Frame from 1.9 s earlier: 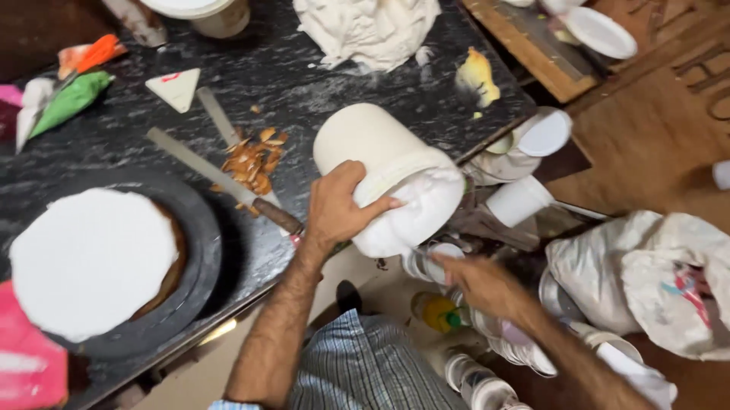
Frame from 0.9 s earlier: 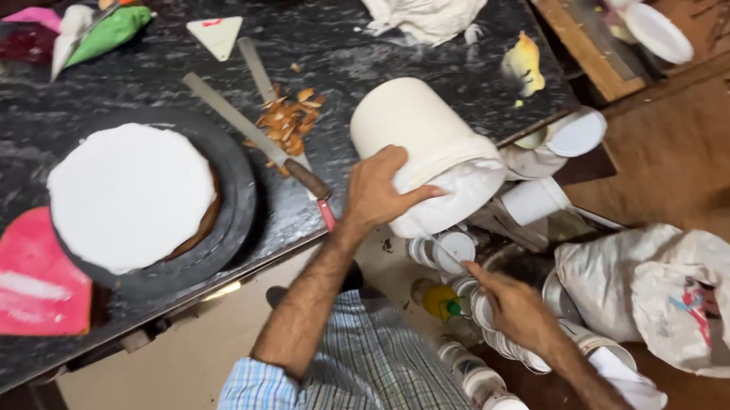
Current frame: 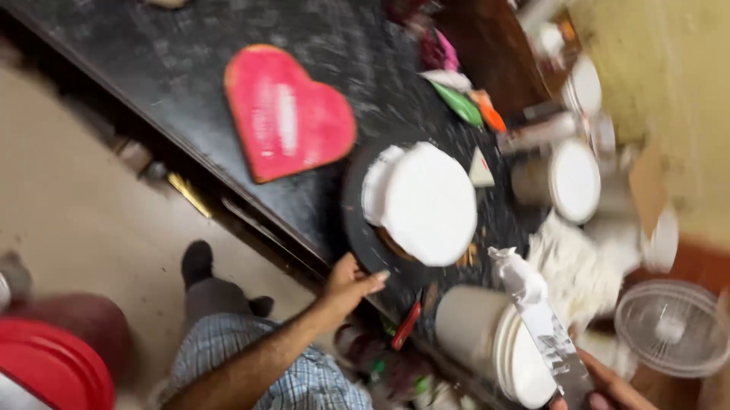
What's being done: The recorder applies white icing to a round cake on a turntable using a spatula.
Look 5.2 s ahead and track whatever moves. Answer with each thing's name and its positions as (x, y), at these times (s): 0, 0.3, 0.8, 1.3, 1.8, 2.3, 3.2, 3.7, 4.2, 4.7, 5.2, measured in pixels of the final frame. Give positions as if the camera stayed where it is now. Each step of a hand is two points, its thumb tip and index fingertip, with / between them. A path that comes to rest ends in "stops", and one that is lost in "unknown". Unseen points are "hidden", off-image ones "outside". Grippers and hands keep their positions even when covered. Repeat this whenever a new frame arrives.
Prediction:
large white icing bucket: (496, 339) (496, 339) (496, 339) (496, 339) (496, 339) (496, 339) (526, 347) (528, 380) (519, 369) (522, 377) (517, 347)
blue-handled icing spatula: (557, 347) (510, 251) (421, 192) (409, 217) (406, 191) (395, 190) outside outside outside outside outside
black cake turntable: (408, 212) (389, 208) (385, 200) (383, 199) (386, 203) (389, 203) (407, 207) stops
round white-iced cake: (424, 205) (411, 204) (408, 195) (407, 193) (412, 200) (414, 202) (426, 203) stops
left hand: (382, 275)/(380, 258) (365, 261)/(358, 240) (349, 237)/(338, 215) (342, 223)/(335, 203) (344, 227)/(334, 205) (339, 189)/(333, 177) (548, 335)/(516, 314) (545, 409)/(536, 373) (533, 386)/(516, 356) outside/(527, 380) (499, 329)/(485, 325)
right hand: (593, 393)/(578, 359) (559, 279)/(524, 247) (453, 201)/(418, 189) (445, 214)/(410, 204) (435, 200)/(408, 190) (412, 196)/(389, 180) outside outside outside outside outside

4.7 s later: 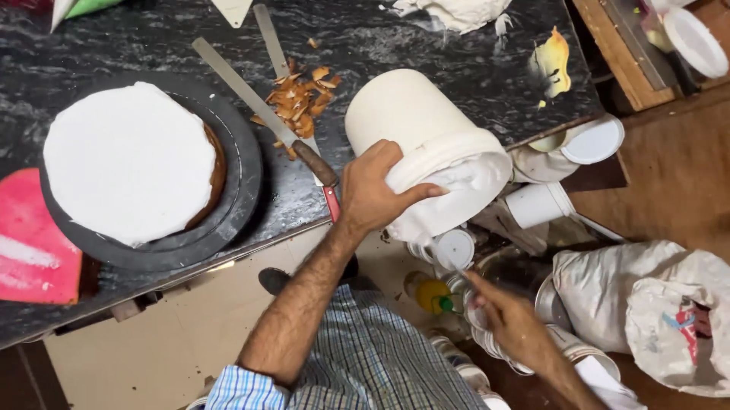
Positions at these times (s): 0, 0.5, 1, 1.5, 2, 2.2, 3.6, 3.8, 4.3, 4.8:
large white icing bucket: (425, 154) (411, 121) (395, 140) (395, 140) (395, 140) (395, 140) (395, 140) (404, 126) (429, 160) (419, 153)
blue-handled icing spatula: (465, 273) (511, 247) (147, 135) (28, 252) (8, 276) outside (463, 123) (495, 238) (463, 237) (445, 279)
black cake turntable: (152, 171) (152, 171) (160, 181) (139, 196) (118, 204) (134, 195) (156, 182) stops
round white-iced cake: (132, 164) (132, 164) (134, 171) (113, 192) (91, 201) (108, 189) (139, 172) stops
left hand: (440, 195)/(401, 171) (352, 148)/(351, 153) (163, 266)/(167, 249) (114, 274)/(134, 265) (81, 280)/(85, 269) (126, 288)/(122, 272) (265, 236)/(278, 243) (363, 161)/(348, 165) (434, 191)/(400, 161) (419, 179)/(378, 171)
right hand: (481, 302)/(466, 270) (538, 269)/(517, 232) (191, 144)/(135, 129) outside/(14, 249) outside outside (470, 132)/(469, 114) (508, 244)/(502, 254) (470, 257)/(448, 229) (451, 309)/(449, 277)

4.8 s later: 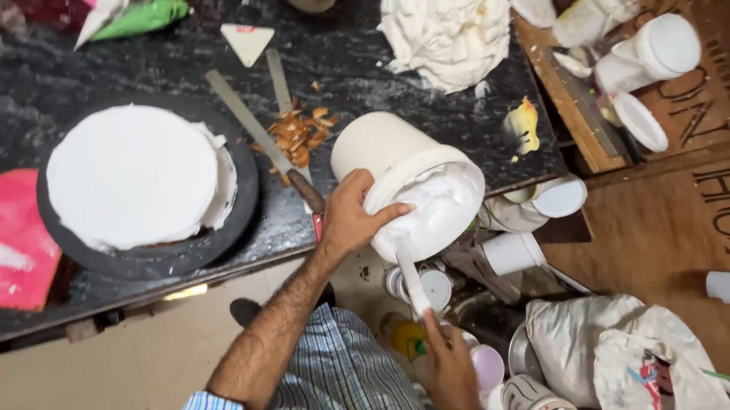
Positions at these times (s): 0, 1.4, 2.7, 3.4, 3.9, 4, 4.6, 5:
large white icing bucket: (407, 186) (408, 166) stops
blue-handled icing spatula: (424, 310) hidden outside outside outside outside outside (23, 237)
black cake turntable: (148, 188) (146, 183) (92, 218) (89, 221) (101, 217) (97, 217) (88, 216) (96, 219)
round white-iced cake: (136, 177) (131, 169) (67, 211) (68, 218) (78, 211) (76, 212) (67, 215) (69, 213)
left hand: (407, 208)/(369, 198) (167, 263)/(171, 249) (64, 281)/(70, 268) (63, 284)/(64, 273) (101, 294)/(107, 284) (97, 291)/(107, 290) (74, 290)/(84, 280) (48, 296)/(96, 271)

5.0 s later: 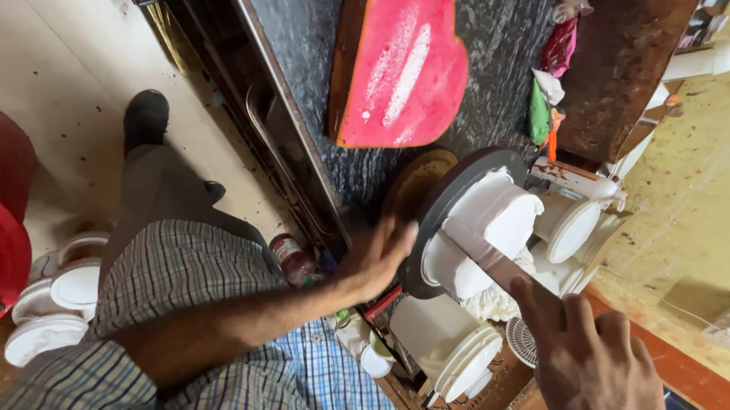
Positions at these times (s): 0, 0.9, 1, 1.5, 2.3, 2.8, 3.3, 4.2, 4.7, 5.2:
blue-handled icing spatula: (519, 285) (495, 346) (515, 380) (459, 408) (446, 408) outside (432, 353) (484, 342) (484, 318) (477, 311)
black cake turntable: (461, 223) (473, 230) (477, 234) (458, 207) (453, 198) (443, 194) (457, 219) (481, 245) stops
round white-iced cake: (485, 232) (495, 245) (496, 243) (465, 204) (464, 190) (454, 185) (470, 213) (489, 244) stops
left hand: (413, 226)/(399, 208) (428, 230)/(416, 227) (429, 224)/(416, 210) (416, 207)/(408, 201) (417, 200)/(412, 196) (417, 182)/(414, 166) (429, 188)/(418, 178) (419, 255)/(435, 216) (388, 289)/(405, 258) (402, 254)/(422, 212)
right hand: (554, 329)/(521, 281) (529, 401)/(518, 348) outside/(529, 384) outside outside outside (422, 361)/(439, 343) (457, 361)/(477, 347) (457, 346)/(481, 325) (452, 341)/(473, 319)

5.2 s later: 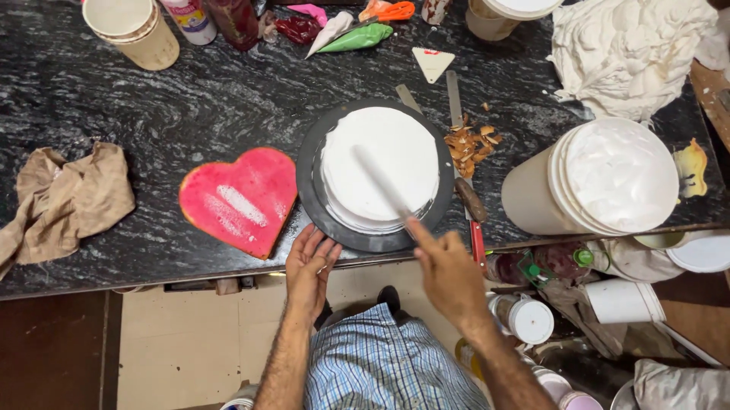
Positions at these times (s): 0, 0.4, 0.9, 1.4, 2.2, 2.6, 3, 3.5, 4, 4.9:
blue-handled icing spatula: (405, 214) (447, 203) (455, 199) (448, 199) (423, 229) (421, 228) (398, 229) (400, 221) (421, 228) (376, 233)
left hand: (326, 259)/(316, 226) (369, 292)/(374, 256) (337, 263)/(323, 227) (331, 249)/(322, 228) (376, 276)/(376, 260) (381, 270)/(374, 248) (352, 270)/(339, 237) (297, 196)/(301, 188) (380, 274)/(375, 260) (345, 255)/(343, 233)
right hand: (419, 250)/(414, 220) (450, 242)/(450, 210) (457, 239)/(459, 210) (450, 240)/(449, 208) (434, 268)/(429, 236) (430, 269)/(426, 236) (411, 270)/(407, 235) (414, 257)/(411, 226) (431, 267)/(428, 236) (397, 271)/(392, 238)

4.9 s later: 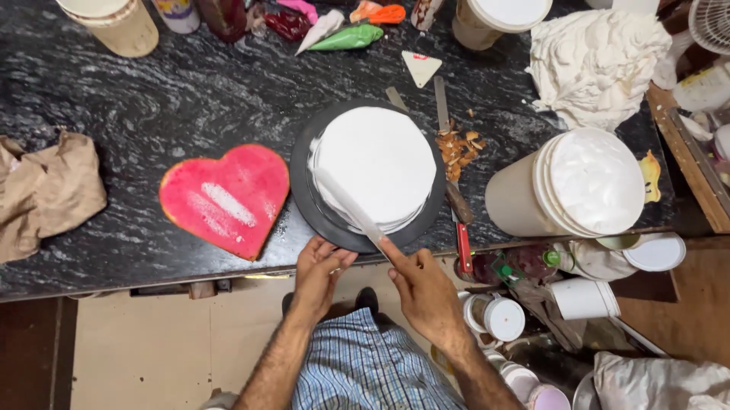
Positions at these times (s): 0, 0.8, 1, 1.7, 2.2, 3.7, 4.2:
blue-handled icing spatula: (375, 233) (437, 199) (432, 206) (423, 219) (374, 231) (628, 211) (628, 211)
black cake turntable: (367, 177) (370, 176) (369, 176) (367, 173) (367, 177) (371, 180) (345, 182)
round white-iced cake: (373, 167) (373, 168) (374, 168) (375, 164) (374, 169) (374, 172) (346, 180)
left hand: (341, 256)/(338, 233) (353, 273)/(348, 244) (324, 250)/(311, 224) (331, 229)/(334, 238) (361, 275)/(345, 249) (345, 244)/(340, 234) (320, 244)/(311, 226)
right hand: (397, 271)/(392, 238) (442, 241)/(440, 209) (444, 247)/(441, 217) (432, 257)/(429, 226) (388, 275)/(382, 237) (549, 225)/(602, 209) (445, 123)/(449, 122)

